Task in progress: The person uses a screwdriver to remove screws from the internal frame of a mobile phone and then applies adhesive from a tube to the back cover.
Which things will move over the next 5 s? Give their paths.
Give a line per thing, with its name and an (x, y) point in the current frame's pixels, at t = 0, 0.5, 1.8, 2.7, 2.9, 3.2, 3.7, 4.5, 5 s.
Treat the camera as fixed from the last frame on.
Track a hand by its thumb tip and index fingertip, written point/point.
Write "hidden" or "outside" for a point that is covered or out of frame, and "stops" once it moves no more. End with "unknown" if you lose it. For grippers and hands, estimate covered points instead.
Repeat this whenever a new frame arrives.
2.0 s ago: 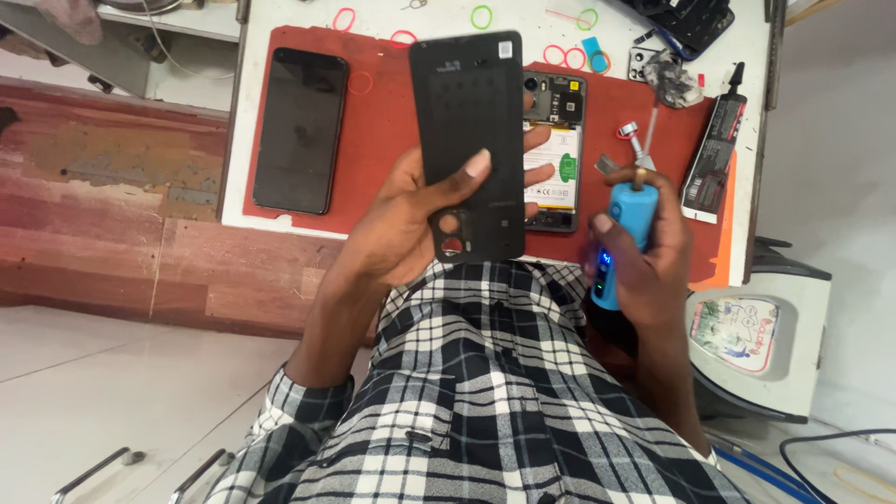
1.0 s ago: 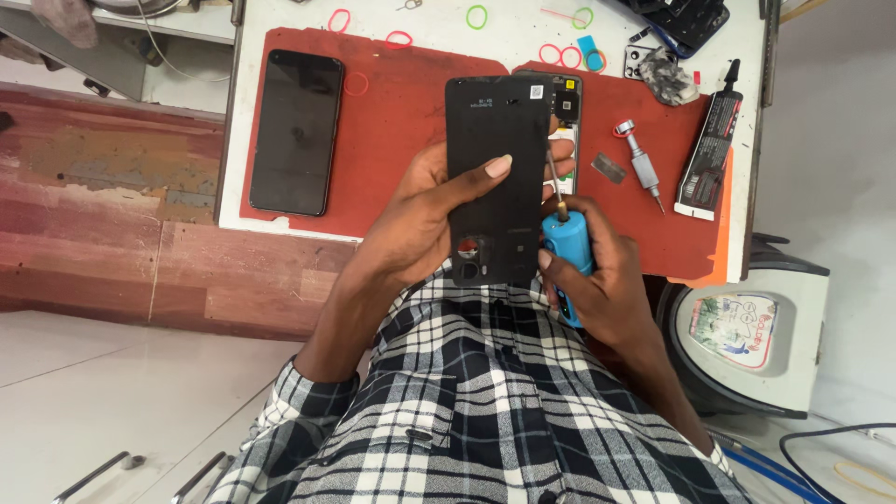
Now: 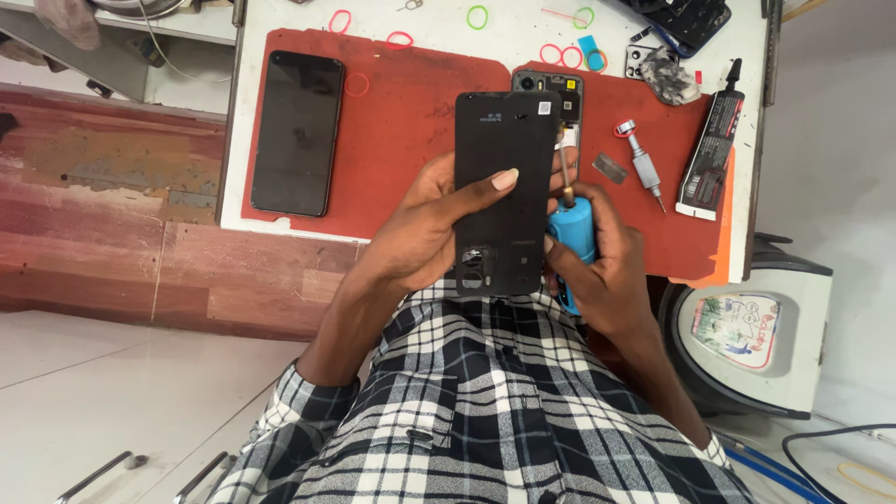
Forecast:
black phone back cover: (504, 193) (478, 197) (474, 221) (467, 226) (463, 230) (459, 234) (447, 247) (436, 255) (433, 254)
blue electric rotary tool: (573, 249) (593, 253) (564, 258) (572, 256) (578, 257) (584, 258) (599, 251) (593, 265) (590, 266)
left hand: (508, 172)/(542, 149) (493, 170)/(517, 87) (491, 162)/(529, 134) (486, 170)/(523, 152) (485, 180)/(522, 162) (490, 188)/(526, 172) (486, 209)/(527, 181) (450, 140)/(529, 179) (459, 155)/(522, 185)
right hand: (549, 236)/(553, 199) (562, 250)/(567, 205) (534, 260)/(538, 215) (542, 264)/(550, 220) (548, 266)/(557, 219) (555, 272)/(564, 218) (574, 260)/(584, 205) (564, 282)/(566, 220) (567, 285)/(564, 219)

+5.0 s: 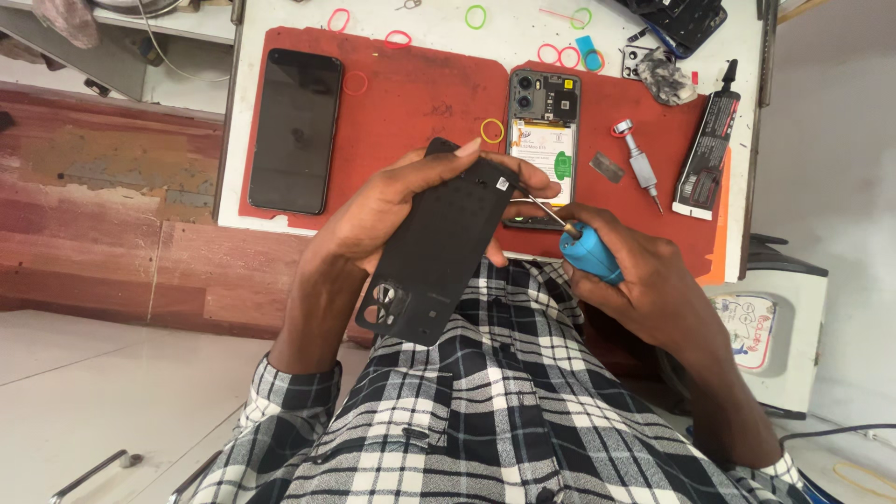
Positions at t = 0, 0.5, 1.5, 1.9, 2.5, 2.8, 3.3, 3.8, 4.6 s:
black phone back cover: (437, 244) (444, 249) (443, 246) (443, 241) (449, 249) (449, 255) (505, 230) (398, 87) (396, 85)
blue electric rotary tool: (594, 258) (592, 256) (593, 254) (594, 251) (594, 250) (657, 230) (632, 206) (535, 240) (504, 301)
left hand: (464, 144)/(527, 175) (503, 194)/(537, 189) (497, 185)/(534, 174) (495, 186)/(535, 173) (515, 217)/(550, 158) (513, 205)/(537, 129) (474, 123)/(538, 111) (430, 82)/(505, 83) (404, 51)/(470, 109)
right hand: (570, 278)/(568, 211) (566, 277)/(565, 209) (569, 274)/(567, 204) (569, 272)/(569, 205) (570, 271)/(568, 203) (609, 227)/(625, 176) (597, 199)/(622, 145) (500, 221)/(521, 180) (479, 307)/(469, 270)

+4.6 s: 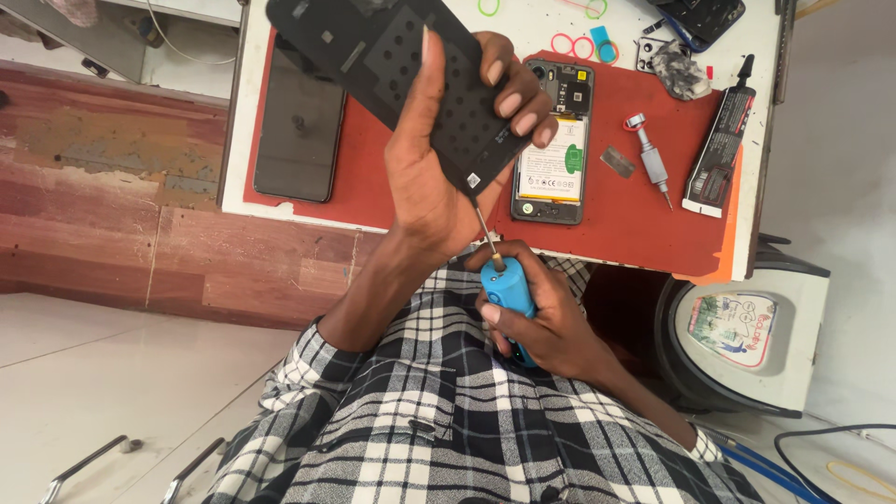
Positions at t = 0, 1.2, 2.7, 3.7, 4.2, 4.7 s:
black phone back cover: (409, 77) (419, 82) (428, 89) (431, 80) stops
blue electric rotary tool: (510, 301) (511, 300) (517, 293) (523, 291) (522, 292) (529, 288)
left hand: (418, 42)/(485, 105) (443, 48)/(483, 108) (457, 58)/(495, 115) (461, 62)/(501, 105) stops
right hand: (484, 306)/(474, 269) (485, 304)/(478, 271) (492, 293)/(486, 254) (498, 287)/(491, 249) (498, 288)/(491, 253) (503, 282)/(499, 243)

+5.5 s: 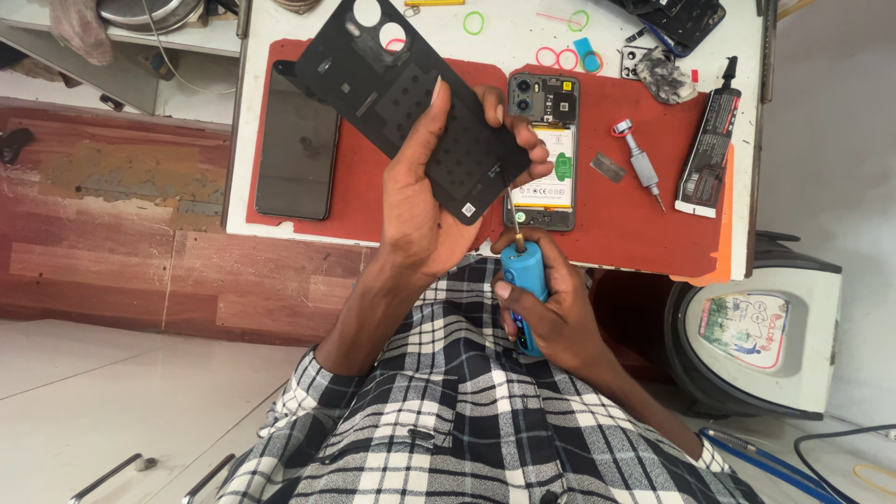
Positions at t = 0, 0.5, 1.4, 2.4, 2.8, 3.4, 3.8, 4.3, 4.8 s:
black phone back cover: (413, 106) (421, 110) (413, 105) (417, 108) (418, 105) (410, 100) (403, 98) (425, 91) (533, 142)
blue electric rotary tool: (525, 291) (530, 289) (530, 290) (528, 292) (523, 295) (515, 293) (519, 292) (554, 284) (598, 264)
left hand: (427, 90)/(488, 135) (430, 94)/(493, 125) (429, 96)/(505, 120) (433, 98)/(503, 122) (433, 95)/(502, 119) (428, 90)/(497, 114) (437, 94)/(501, 114) (472, 97)/(488, 98) (534, 141)/(503, 110)
right hand: (497, 285)/(497, 250) (504, 284)/(503, 247) (504, 283)/(502, 247) (502, 283)/(500, 247) (495, 289)/(494, 255) (490, 302)/(484, 267) (490, 302)/(484, 270) (531, 275)/(536, 235) (611, 233)/(594, 198)

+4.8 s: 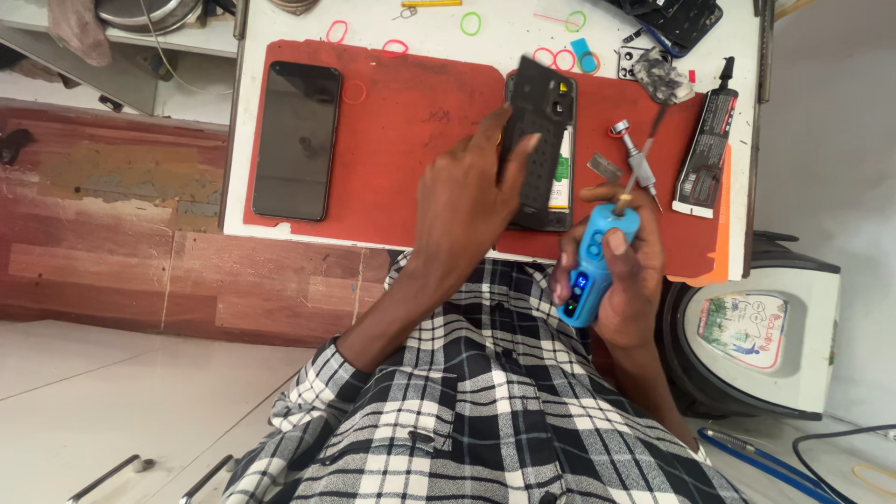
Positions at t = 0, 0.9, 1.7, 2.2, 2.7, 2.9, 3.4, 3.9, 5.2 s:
blue electric rotary tool: (596, 263) (536, 291) (527, 293) (524, 293) (529, 296) (527, 297) (527, 302) (560, 331) (618, 345)
left hand: (533, 139)/(501, 109) (536, 177)/(585, 190) (535, 201)/(572, 211) (528, 185)/(552, 213) (533, 197)/(554, 207) (529, 195)/(553, 191) (535, 191)/(550, 226) (540, 201)/(583, 204) (514, 289)/(550, 268)
right hand: (610, 232)/(593, 196) (573, 257)/(523, 231) (566, 247)/(506, 227) (558, 229)/(502, 245) (543, 251)/(509, 256) (539, 252)/(508, 264) (539, 254)/(509, 252) (574, 239)/(571, 290) (570, 290)/(573, 331)

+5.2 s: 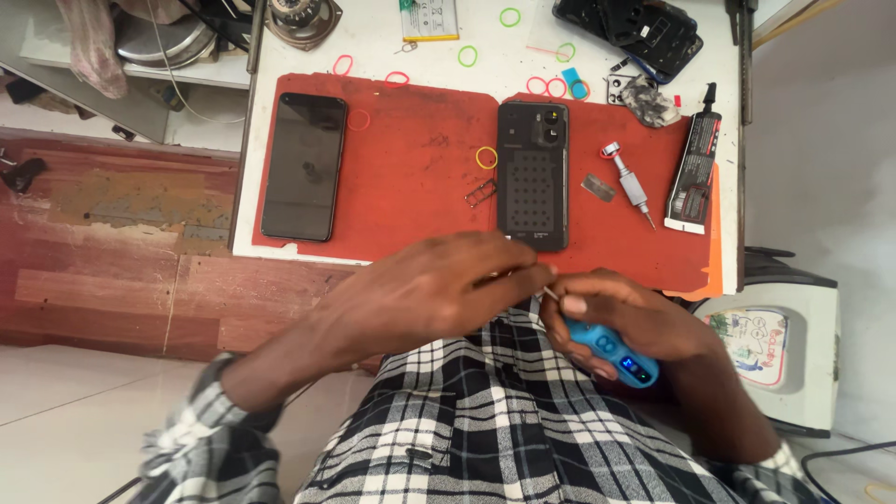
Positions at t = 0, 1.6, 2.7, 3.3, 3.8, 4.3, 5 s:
black phone back cover: (532, 176) (532, 176) (532, 176) (532, 176) (534, 171) (459, 134) (560, 246)
blue electric rotary tool: (612, 350) (664, 210) hidden hidden hidden hidden hidden
white bin swing lid with sticker: (756, 346) (756, 346) (756, 346) (756, 346) (756, 346) (800, 347) (758, 340)
left hand: (509, 297)/(543, 275) (467, 228)/(458, 215) (467, 139)/(458, 134) (523, 182)/(553, 193) (550, 216)/(487, 118) (447, 148)/(424, 102) (560, 260)/(538, 184)
right hand: (563, 298)/(567, 338) (634, 219)/(585, 133) unknown

